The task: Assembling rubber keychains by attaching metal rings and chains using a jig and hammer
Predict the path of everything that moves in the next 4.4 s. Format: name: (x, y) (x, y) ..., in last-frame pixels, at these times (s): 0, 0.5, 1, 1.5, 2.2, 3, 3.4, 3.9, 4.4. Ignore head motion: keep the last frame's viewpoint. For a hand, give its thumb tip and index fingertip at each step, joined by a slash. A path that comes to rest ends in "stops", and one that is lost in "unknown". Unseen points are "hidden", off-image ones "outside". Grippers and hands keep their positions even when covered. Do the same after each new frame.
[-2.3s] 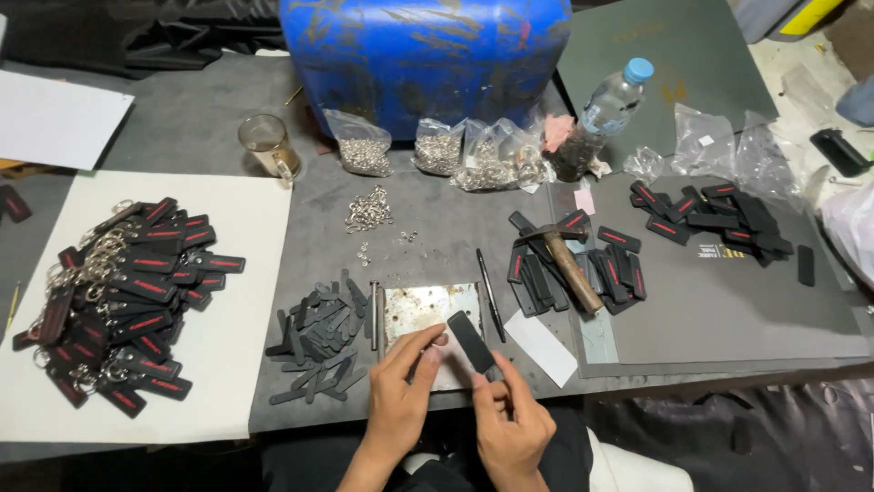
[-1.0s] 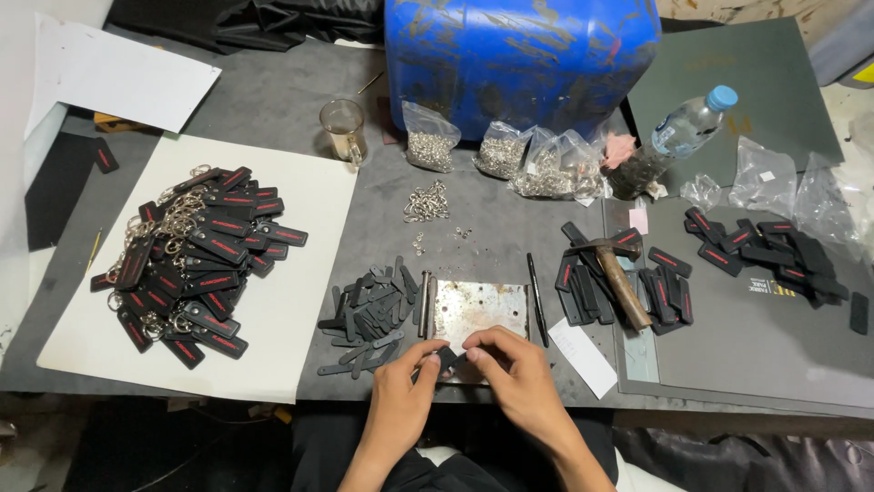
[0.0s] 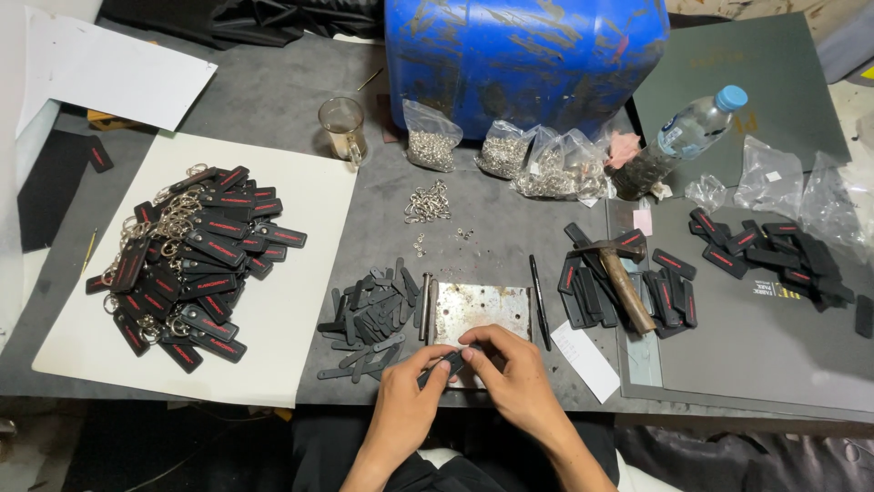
black rubber keychain tag: (437, 370) (428, 355) (416, 329) (427, 322) (444, 335) (449, 346) (448, 349) (449, 349) (460, 354)
narrow black rubber strap: (456, 357) (453, 334) (440, 308) (452, 301) (473, 316) (489, 338) (485, 341) (459, 327) (481, 345)
small metal rivet: hidden hidden hidden (450, 312) (461, 323) (477, 337) (475, 339) (476, 335) hidden
left hand: (446, 364)/(455, 351) (432, 346)/(442, 333) (422, 320)/(431, 310) (432, 316)/(440, 304) (455, 329)/(458, 314) (472, 335)/(473, 333) (468, 341)/(471, 340) (466, 341)/(473, 341) (470, 350)/(478, 345)
right hand: (467, 350)/(462, 346) (479, 291)/(477, 288) (467, 236)/(470, 239) (454, 315)/(454, 318) (466, 331)/(470, 313) (484, 344)/(485, 334) (478, 346)/(479, 336) (482, 339)/(481, 331) (491, 348)/(490, 349)

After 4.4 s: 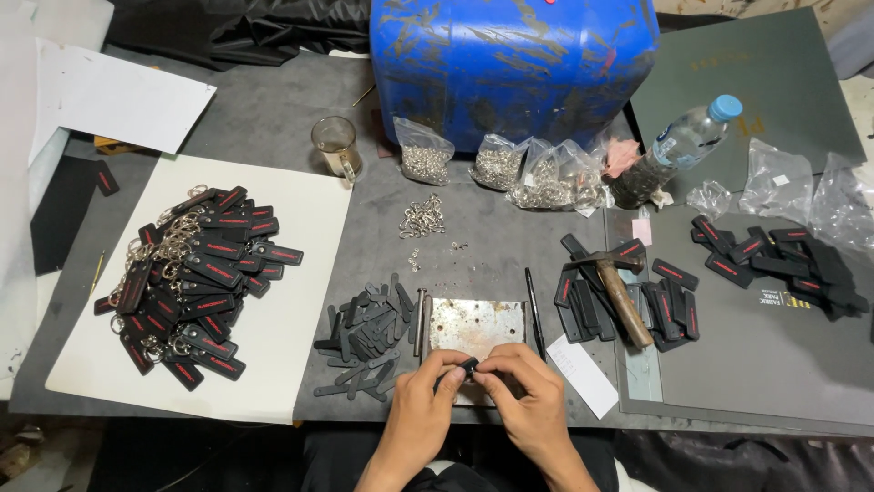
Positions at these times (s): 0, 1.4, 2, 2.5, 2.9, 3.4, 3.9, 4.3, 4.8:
black rubber keychain tag: (449, 374) (461, 386) (458, 388) (453, 385) (456, 378) (457, 384) (465, 356) stops
narrow black rubber strap: (470, 365) (478, 382) (494, 378) (484, 359) (484, 354) (491, 369) (488, 343) stops
small metal rivet: hidden hidden (479, 379) (475, 371) (472, 365) (477, 376) (478, 350) hidden hidden
left hand: (460, 370)/(468, 364) (474, 384)/(476, 375) (472, 382)/(471, 381) (465, 377)/(472, 377) (464, 370)/(468, 378) (468, 376)/(470, 386) (473, 360)/(473, 336) (473, 349)/(475, 345) (471, 345)/(469, 349)
right hand: (479, 369)/(478, 371) (480, 371)/(475, 373) (482, 381)/(478, 383) (483, 378)/(489, 370) (495, 383)/(488, 402) (486, 378)/(482, 374) (515, 344)/(507, 343) (492, 349)/(491, 355) (497, 347)/(493, 352)

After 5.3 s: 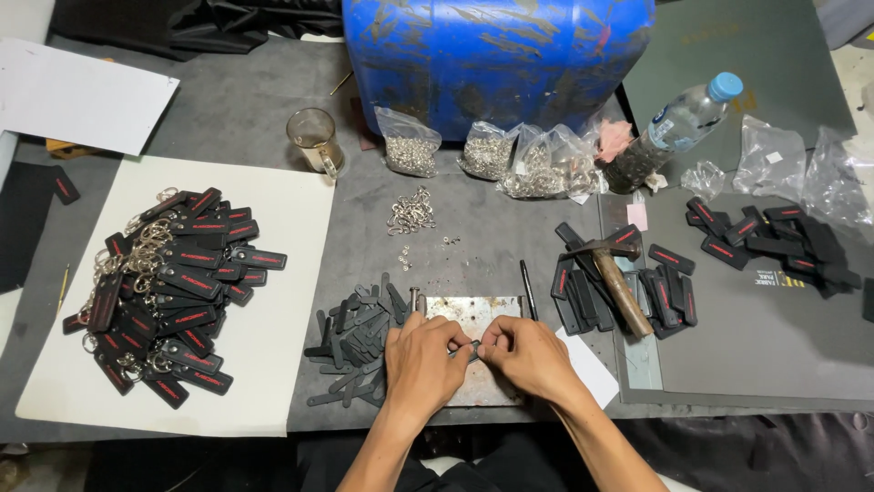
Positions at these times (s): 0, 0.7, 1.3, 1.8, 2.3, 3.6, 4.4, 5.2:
black rubber keychain tag: (455, 353) (456, 355) (462, 357) (468, 356) (476, 383) (452, 381) (467, 355) (484, 358)
narrow black rubber strap: (475, 344) (476, 347) (482, 349) (486, 351) (502, 366) (474, 364) (490, 336) (508, 351)
left hand: (468, 346)/(465, 351) (472, 354)/(465, 351) (475, 357)/(470, 349) (475, 358)/(472, 348) (482, 381)/(494, 368) (457, 376)/(465, 391) (469, 350)/(475, 349) (487, 360)/(488, 353)
right hand: (480, 348)/(490, 354) (487, 348)/(490, 353) (488, 350)/(493, 351) (494, 349)/(488, 342) (518, 365)/(506, 353) (486, 355)/(479, 351) (518, 324)/(511, 321) (612, 167)/(609, 168)

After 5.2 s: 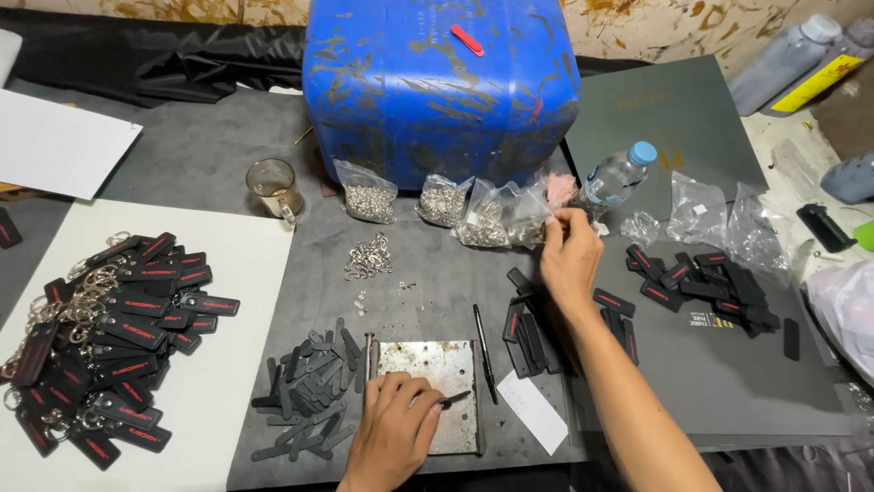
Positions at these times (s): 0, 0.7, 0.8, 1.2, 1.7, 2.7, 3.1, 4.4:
clear plastic bag of key rings: (527, 217) (434, 416) (425, 418) (414, 446) (405, 448) (392, 416) (391, 419) (378, 432)
handful of metal key rings: hidden hidden hidden hidden (451, 432) (430, 419) (428, 419) (436, 420)
left hand: (437, 407)/(439, 400) (406, 423)/(425, 397) (408, 427)/(420, 414) (405, 446)/(399, 446) (390, 445)/(405, 424) (408, 439)/(378, 420) (394, 437)/(373, 404) (391, 434)/(381, 414)
right hand: (554, 219)/(551, 220) (479, 390)/(483, 400) (479, 395)/(460, 392) (467, 409)/(440, 407) (458, 406)/(445, 406) (443, 389)/(436, 390) (436, 388)/(430, 391) (446, 386)/(435, 387)

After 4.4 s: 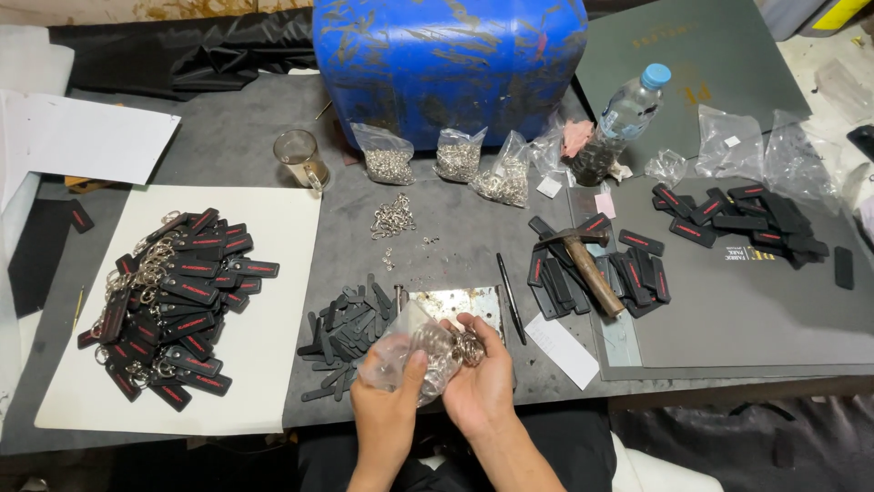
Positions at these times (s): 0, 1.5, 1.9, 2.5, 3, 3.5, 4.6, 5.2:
clear plastic bag of key rings: (412, 358) (395, 357) (388, 357) (382, 351) (389, 346) (421, 334) (537, 158) (530, 163)
handful of metal key rings: (467, 348) (452, 346) (458, 335) (470, 215) (462, 220) (473, 221) stops
left hand: (424, 355)/(414, 342) (399, 343)/(401, 333) (381, 340)/(383, 323) (372, 331)/(381, 316) (381, 325)/(389, 313) (415, 314)/(418, 294) (443, 311)/(447, 300) (468, 341)/(470, 335)
right hand: (475, 320)/(464, 320) (463, 318)/(453, 319) (463, 306)/(458, 310) (462, 214)/(463, 219) (445, 227)/(455, 207) (480, 277)/(462, 270) (564, 143)/(556, 128) (499, 331)/(494, 313)

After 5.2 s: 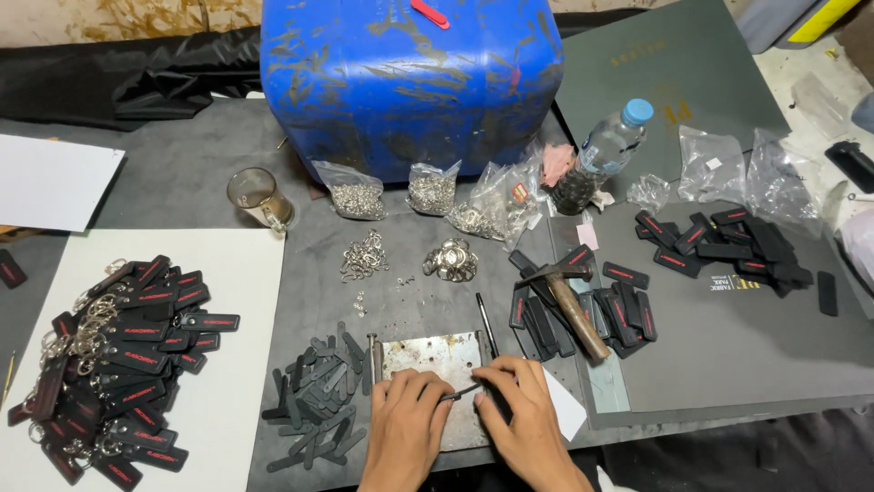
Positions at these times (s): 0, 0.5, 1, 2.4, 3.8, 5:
black rubber keychain tag: (445, 398) (437, 421) (424, 430) (422, 410) (415, 399) (421, 398)
narrow black rubber strap: (468, 390) (460, 399) (447, 407) (444, 385) (432, 372) (436, 371)
left hand: (449, 401)/(451, 394) (443, 420)/(452, 423) (427, 434)/(440, 436) (421, 408)/(427, 408) (413, 401)/(421, 404) (414, 400)/(420, 396)
right hand: (481, 394)/(476, 372) (469, 406)/(461, 395) (455, 409)/(447, 397) (459, 308)/(453, 302) (464, 290)/(467, 291) (407, 300)/(407, 293)

